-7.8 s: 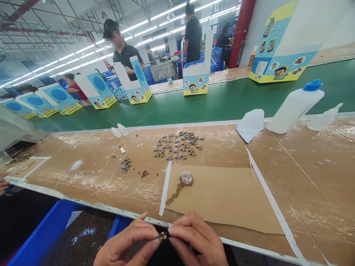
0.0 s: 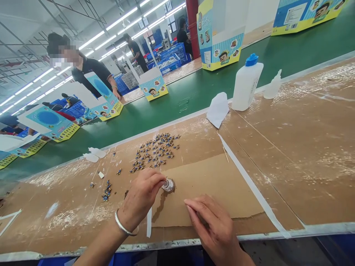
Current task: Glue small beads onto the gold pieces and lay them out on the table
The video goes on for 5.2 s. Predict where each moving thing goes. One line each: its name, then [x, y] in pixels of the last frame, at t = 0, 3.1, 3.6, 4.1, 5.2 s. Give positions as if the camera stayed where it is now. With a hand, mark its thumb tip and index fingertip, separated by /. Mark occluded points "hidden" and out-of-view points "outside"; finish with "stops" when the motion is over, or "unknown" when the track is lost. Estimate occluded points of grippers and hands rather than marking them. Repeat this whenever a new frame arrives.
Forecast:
small gold and blue piece: [166, 182] [115, 220] [123, 215] [127, 211] [129, 211]
left hand: [164, 180]/[167, 181] [118, 226]/[121, 222] [124, 221]/[128, 218] [125, 219]/[130, 215] [127, 218]/[131, 215]
right hand: [193, 208]/[185, 202] [129, 243]/[131, 247] [136, 241]/[134, 245] unknown

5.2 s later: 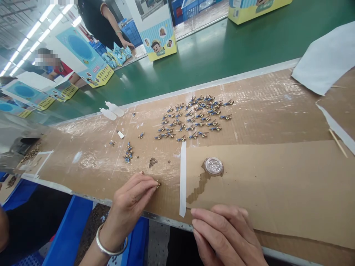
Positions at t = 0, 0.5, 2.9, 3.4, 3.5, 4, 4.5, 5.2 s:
small gold and blue piece: [159, 185] [160, 184] [153, 128] [156, 125] stops
left hand: [154, 188]/[159, 187] [154, 188]/[161, 186] [153, 127]/[152, 126] [165, 156]/[168, 158] [168, 163]/[171, 166] [170, 178]/[173, 185] [162, 186]/[168, 180] [160, 185]/[163, 186]

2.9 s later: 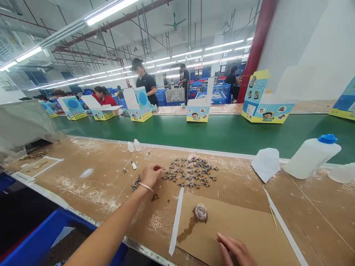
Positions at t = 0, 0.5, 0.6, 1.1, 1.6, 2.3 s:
left hand: [164, 168]/[162, 167] [167, 194]/[169, 197] [168, 201]/[169, 205] [167, 215]/[167, 224] [160, 220]/[166, 216] [158, 219]/[160, 222]

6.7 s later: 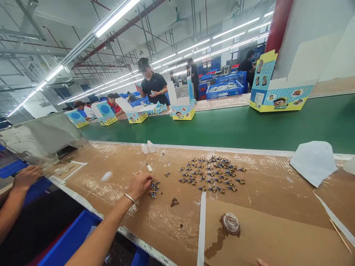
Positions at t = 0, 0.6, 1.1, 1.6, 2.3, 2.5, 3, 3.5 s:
small gold and blue piece: [153, 179] [182, 203] [221, 212] [249, 264] [238, 216] [239, 215] [238, 218] [235, 213]
left hand: [154, 179]/[153, 179] [179, 206]/[178, 201] [220, 213]/[217, 209] [241, 264]/[239, 257] [235, 216]/[236, 216] [238, 217]/[236, 216] [234, 215]/[235, 216] [232, 213]/[233, 215]

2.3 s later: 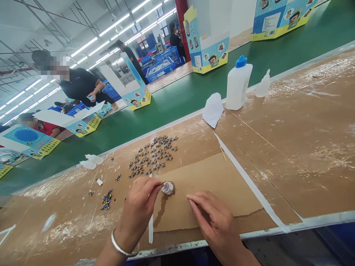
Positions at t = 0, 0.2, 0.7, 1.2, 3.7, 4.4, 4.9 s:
small gold and blue piece: [164, 183] [165, 182] [167, 184] [166, 181] [133, 218] stops
left hand: [160, 186]/[163, 185] [163, 184]/[164, 184] [164, 184]/[166, 183] [163, 183]/[165, 184] [132, 219]/[132, 224] [133, 217]/[132, 224] [134, 216]/[133, 224]
right hand: [195, 203]/[188, 198] [196, 203]/[189, 198] [198, 204]/[192, 199] [198, 204]/[192, 199] [179, 223]/[173, 216] [181, 223]/[175, 215] [180, 220]/[173, 214]

